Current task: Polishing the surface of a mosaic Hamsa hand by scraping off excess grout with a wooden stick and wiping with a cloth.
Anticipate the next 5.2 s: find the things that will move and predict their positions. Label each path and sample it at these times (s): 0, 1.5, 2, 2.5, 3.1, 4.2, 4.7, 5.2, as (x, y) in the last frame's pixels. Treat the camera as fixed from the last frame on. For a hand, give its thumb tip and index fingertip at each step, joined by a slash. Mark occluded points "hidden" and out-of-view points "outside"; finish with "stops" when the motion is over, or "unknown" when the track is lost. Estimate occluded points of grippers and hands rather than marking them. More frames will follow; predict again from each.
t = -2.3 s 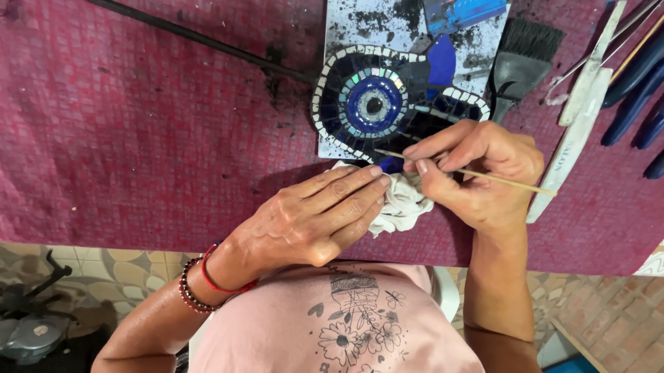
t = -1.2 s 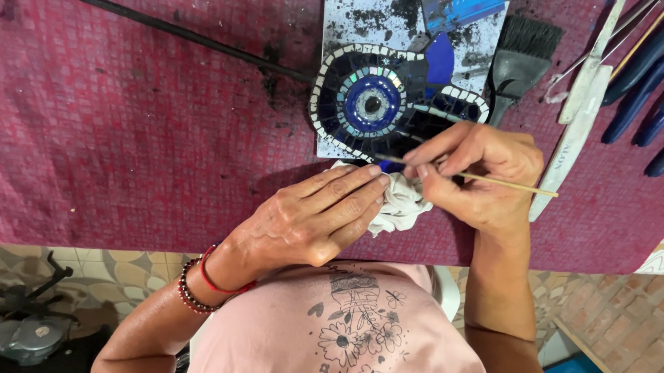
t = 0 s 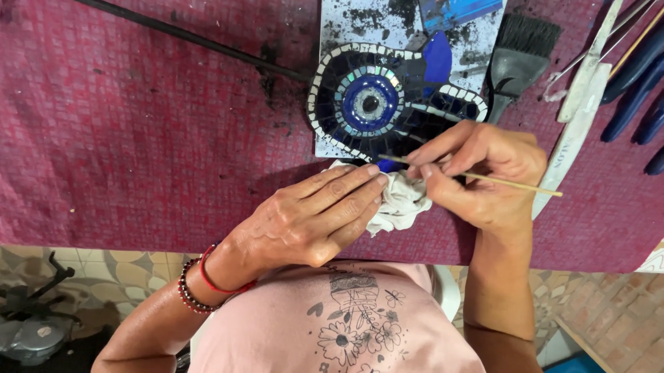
thin wooden stick: (471, 175) (456, 171) (460, 172) (456, 170) (453, 171) (456, 175) (459, 171) (464, 173)
right hand: (418, 163)/(448, 178) (404, 156)/(440, 173) (408, 159)/(442, 175) (407, 155)/(440, 171) (402, 160)/(436, 172) (399, 157)/(439, 177) (408, 158)/(440, 170) (409, 158)/(444, 176)

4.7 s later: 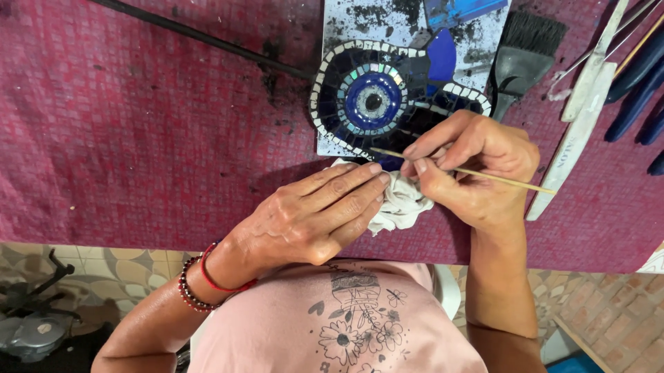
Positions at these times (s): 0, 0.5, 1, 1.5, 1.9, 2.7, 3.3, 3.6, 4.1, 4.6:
thin wooden stick: (463, 170) (467, 172) (466, 168) (551, 172) (468, 207) (436, 217) (431, 222) stops
left hand: (372, 213)/(384, 195) (371, 212)/(383, 197) (372, 212)/(383, 196) (373, 213)/(388, 199) (406, 226)/(413, 194) (398, 213)/(410, 190) stops
right hand: (411, 157)/(443, 169) (412, 157)/(447, 174) (413, 155)/(448, 169) (531, 146)/(559, 161) (448, 184)/(472, 204) (420, 195)/(438, 219) (415, 198)/(430, 223) stops

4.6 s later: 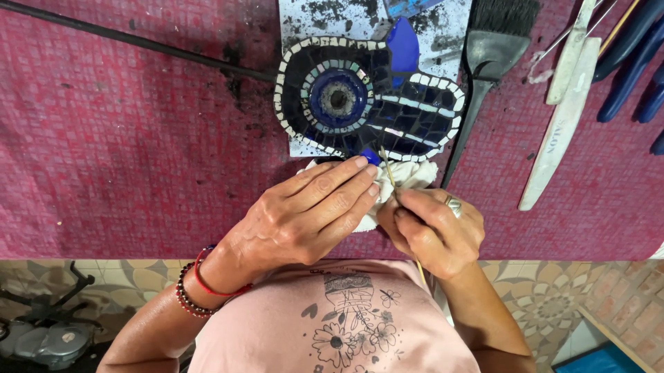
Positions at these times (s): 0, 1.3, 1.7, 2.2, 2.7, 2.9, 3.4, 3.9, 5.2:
thin wooden stick: (405, 218) (405, 216) (405, 215) (405, 215) (406, 218) (403, 211) (408, 214) (405, 218) (420, 208)
right hand: (388, 193)/(403, 217) (387, 194)/(401, 215) (388, 191)/(402, 212) (389, 190)/(401, 213) (391, 196)/(404, 216) (387, 192)/(403, 213) (402, 191)/(410, 215) (388, 197)/(405, 221) (408, 184)/(423, 206)

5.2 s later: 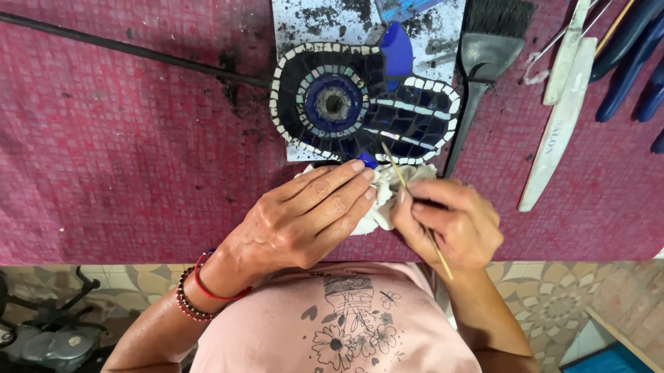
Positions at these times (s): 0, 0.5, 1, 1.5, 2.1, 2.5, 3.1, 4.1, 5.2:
thin wooden stick: (417, 210) (416, 213) (419, 215) (439, 219) (439, 205) (444, 222) (466, 215) (459, 209) (457, 225)
left hand: (357, 214)/(372, 193) (356, 212)/(372, 192) (357, 213)/(372, 192) (359, 207)/(373, 192) (360, 208)/(375, 191) (359, 209)/(375, 192) (362, 200)/(375, 191) (362, 205)/(376, 193) (407, 191)/(407, 179)
right hand: (406, 187)/(420, 209) (397, 188)/(415, 213) (403, 186)/(421, 212) (418, 190)/(442, 217) (417, 181)/(442, 206) (422, 189)/(441, 214) (442, 183)/(468, 210) (440, 178)/(463, 206) (446, 191)/(458, 224)

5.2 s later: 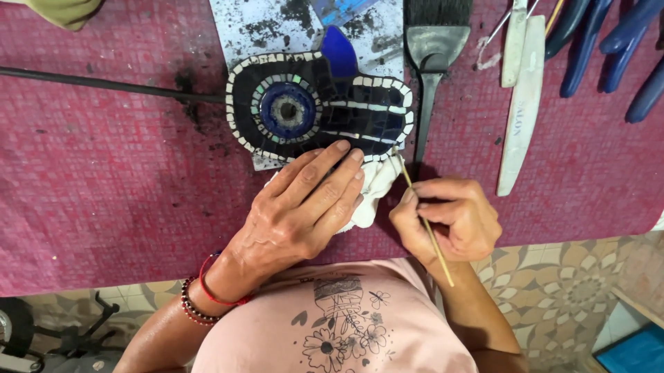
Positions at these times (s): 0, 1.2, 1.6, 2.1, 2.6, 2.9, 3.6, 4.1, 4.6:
thin wooden stick: (423, 217) (465, 179) (455, 177) (464, 182) (459, 178) (454, 180) (456, 175) (453, 179) (440, 171)
left hand: (362, 188)/(361, 177) (353, 191)/(358, 175) (353, 188)/(358, 176) (353, 189)/(358, 176) (354, 187)/(358, 174) (353, 188)/(358, 174) (353, 190)/(356, 174) (351, 192)/(354, 176) (343, 194)/(353, 177)
right hand: (409, 184)/(425, 215) (435, 162)/(469, 177) (427, 162)/(458, 178) (437, 161)/(470, 181) (431, 160)/(462, 178) (426, 161)/(455, 178) (429, 161)/(461, 176) (429, 164)/(457, 180) (414, 159)/(440, 174)

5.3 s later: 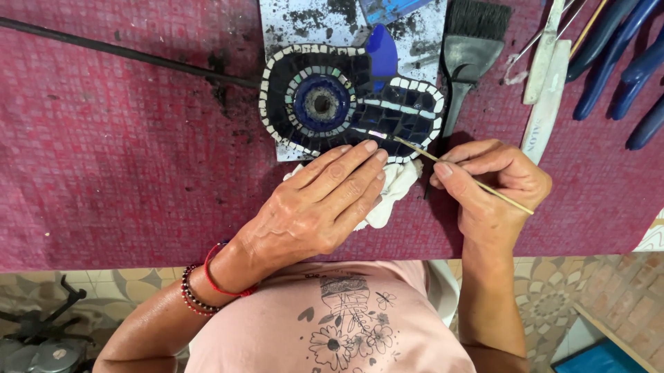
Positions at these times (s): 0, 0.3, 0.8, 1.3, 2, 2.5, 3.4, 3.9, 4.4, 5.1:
thin wooden stick: (464, 175) (471, 176) (452, 171) (451, 169) (449, 169) (449, 170) (439, 169) (421, 164) (431, 163) (426, 161)
right hand: (437, 161)/(466, 178) (447, 163)/(478, 180) (428, 158)/(455, 172) (421, 155)/(450, 170) (422, 156)/(451, 171) (422, 157)/(448, 173) (414, 158)/(441, 173) (395, 155)/(420, 167) (408, 152)/(438, 165) (400, 146)/(426, 159)

